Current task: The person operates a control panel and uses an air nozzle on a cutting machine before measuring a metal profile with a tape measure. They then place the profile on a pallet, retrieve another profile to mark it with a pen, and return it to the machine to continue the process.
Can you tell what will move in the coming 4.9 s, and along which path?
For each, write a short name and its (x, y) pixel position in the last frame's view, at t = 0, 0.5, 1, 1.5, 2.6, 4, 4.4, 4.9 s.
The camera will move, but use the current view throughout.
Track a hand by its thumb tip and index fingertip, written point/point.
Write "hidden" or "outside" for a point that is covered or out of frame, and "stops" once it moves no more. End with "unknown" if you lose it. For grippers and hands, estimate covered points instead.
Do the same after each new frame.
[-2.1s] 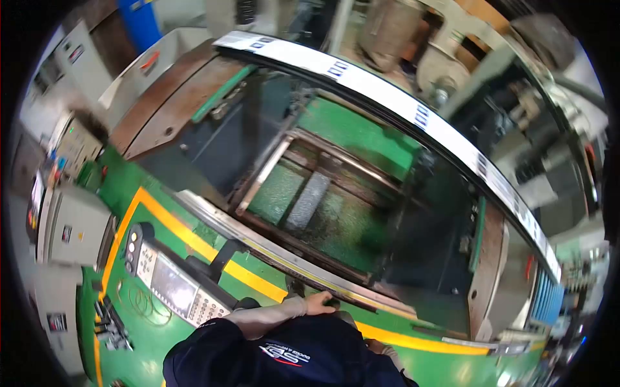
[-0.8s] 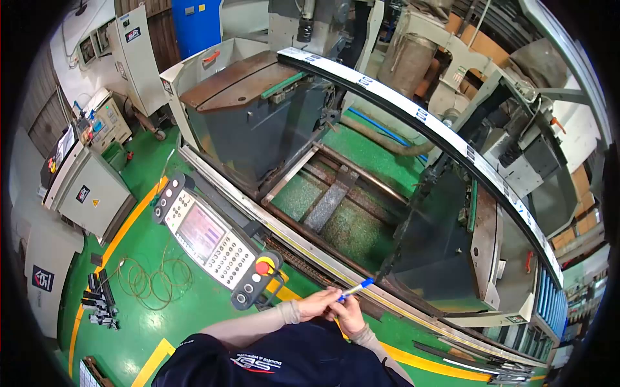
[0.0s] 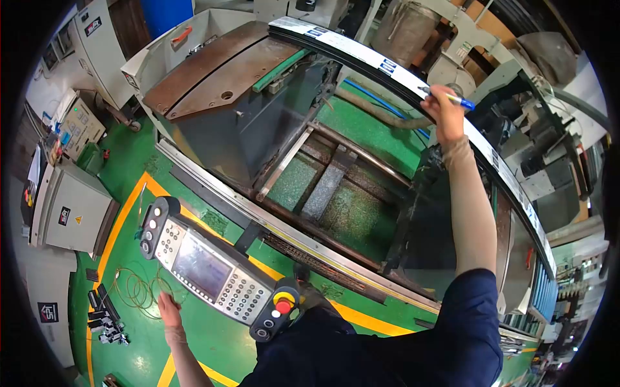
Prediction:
blue and white marker pen: (449, 98) (424, 68) (425, 69) (435, 72) (485, 106) (485, 124) (487, 124) (492, 130)
left hand: (164, 293)/(172, 301) (220, 342)/(230, 350) (216, 333)/(226, 341) (218, 330)/(228, 338) (225, 324)/(228, 329) (236, 307)/(241, 311) (244, 301)/(248, 306) (252, 299)/(255, 304)
right hand: (435, 90)/(432, 90) (410, 69)/(411, 70) (414, 69)/(419, 74) (422, 72)/(429, 78) (473, 99)/(473, 105) (474, 121)/(475, 127) (476, 122)/(480, 129) (483, 130)/(487, 138)

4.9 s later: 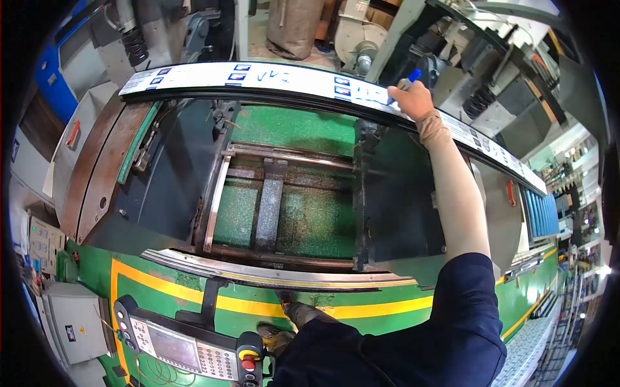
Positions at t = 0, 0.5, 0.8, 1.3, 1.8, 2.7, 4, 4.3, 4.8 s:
blue and white marker pen: (407, 83) (530, 241) (541, 231) (510, 145) (503, 138) (520, 156) stops
left hand: (237, 352)/(242, 354) (258, 348)/(261, 351) (284, 352)/(286, 356) (339, 325)/(340, 327) (346, 332)/(346, 333) (368, 311)/(367, 314) (381, 315)/(380, 318) stops
right hand: (393, 88)/(404, 95) (521, 234)/(521, 229) (536, 221)/(535, 219) (505, 147)/(503, 146) (498, 141)/(496, 139) (516, 156)/(513, 158) (517, 154)/(517, 155) (518, 155)/(518, 156) (523, 154)/(523, 155)

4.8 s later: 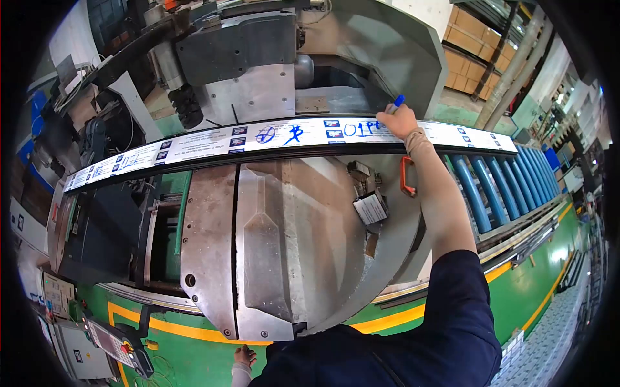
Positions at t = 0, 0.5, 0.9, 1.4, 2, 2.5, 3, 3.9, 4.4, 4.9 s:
blue and white marker pen: (392, 107) (442, 120) (447, 121) (452, 120) (511, 119) (487, 128) (464, 122) (473, 123) (477, 123) (544, 156)
left hand: (244, 345)/(247, 347) (253, 341)/(255, 344) (257, 341)/(261, 344) (260, 337)/(264, 340) (259, 341)/(261, 344) (286, 329)/(288, 333) (306, 331)/(307, 333) (309, 334)/(311, 336) (310, 333)/(312, 335) (337, 330)/(332, 329)
right hand: (389, 107)/(402, 108) (433, 124)/(435, 126) (436, 122)/(440, 123) (442, 123)/(446, 124) (499, 107)/(500, 110) (477, 127)/(476, 130) (457, 127)/(459, 128) (464, 126)/(467, 128) (468, 128)/(471, 129) (537, 152)/(536, 151)

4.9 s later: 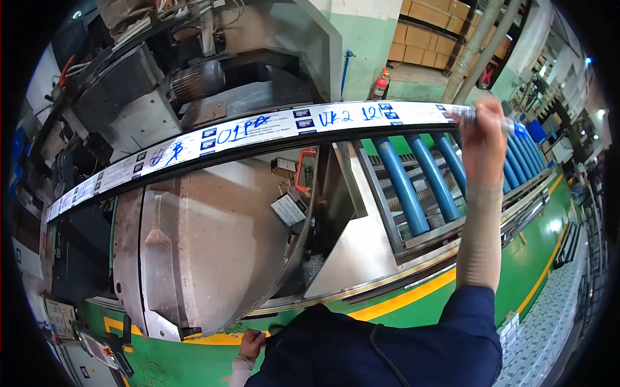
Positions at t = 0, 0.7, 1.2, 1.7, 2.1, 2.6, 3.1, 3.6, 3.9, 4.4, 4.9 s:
blue and white marker pen: (487, 122) outside (220, 379) hidden hidden hidden hidden hidden hidden hidden hidden
small blue marker cap: hidden outside (218, 381) hidden hidden hidden hidden hidden hidden hidden hidden
long black metal profile with white film: (122, 171) (122, 171) (122, 171) (122, 171) (122, 171) (122, 171) (122, 171) (120, 159) (121, 147) stops
left hand: (263, 336)/(259, 333) outside outside outside/(125, 386) (122, 386)/(124, 385) (105, 375)/(106, 375) (86, 353)/(93, 353) (80, 347)/(82, 343) stops
right hand: (471, 117)/(471, 116) outside (216, 384)/(223, 374) (160, 379)/(164, 375) (149, 380)/(151, 375) outside/(141, 385) (97, 347)/(98, 340) (68, 221)/(55, 203) (71, 216)/(63, 199) stops

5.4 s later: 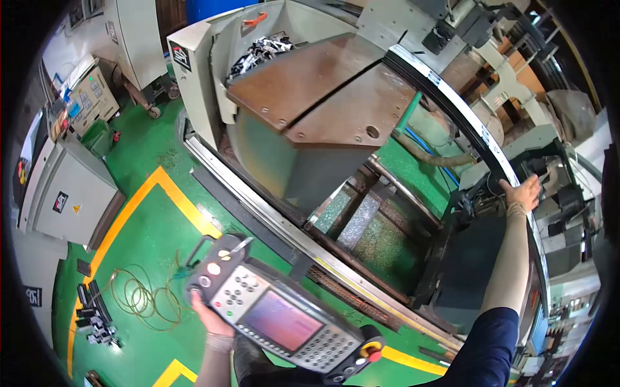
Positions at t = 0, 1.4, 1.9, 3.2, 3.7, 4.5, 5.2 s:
long black metal profile with white film: (525, 203) (515, 190) (516, 188) (518, 197) (539, 226) stops
left hand: (194, 291)/(207, 277) (194, 295)/(200, 285) (195, 294)/(198, 284) (194, 290)/(200, 279) (193, 292)/(195, 281) (195, 280)/(204, 270) (197, 313)/(209, 303)
right hand: (506, 185)/(537, 176) (492, 166)/(505, 182) (493, 166)/(506, 186) (490, 165)/(510, 187) (418, 311)/(441, 311) outside/(338, 385) outside

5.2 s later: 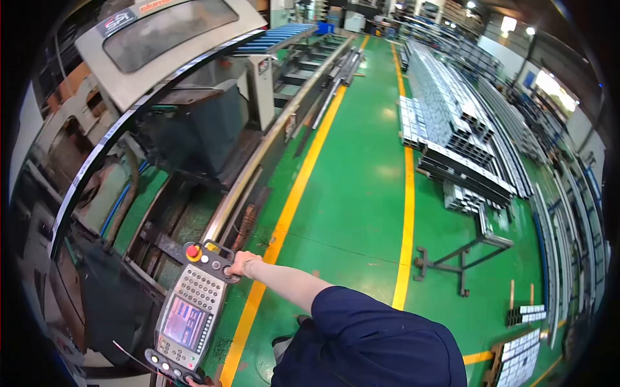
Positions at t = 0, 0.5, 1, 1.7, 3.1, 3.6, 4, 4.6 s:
right hand: (227, 273)/(239, 265) (226, 274)/(228, 255) (229, 274)/(228, 250) (224, 277)/(222, 254) (226, 274)/(220, 249) (222, 276)/(218, 252) (225, 274)/(218, 250) (229, 272)/(222, 246)

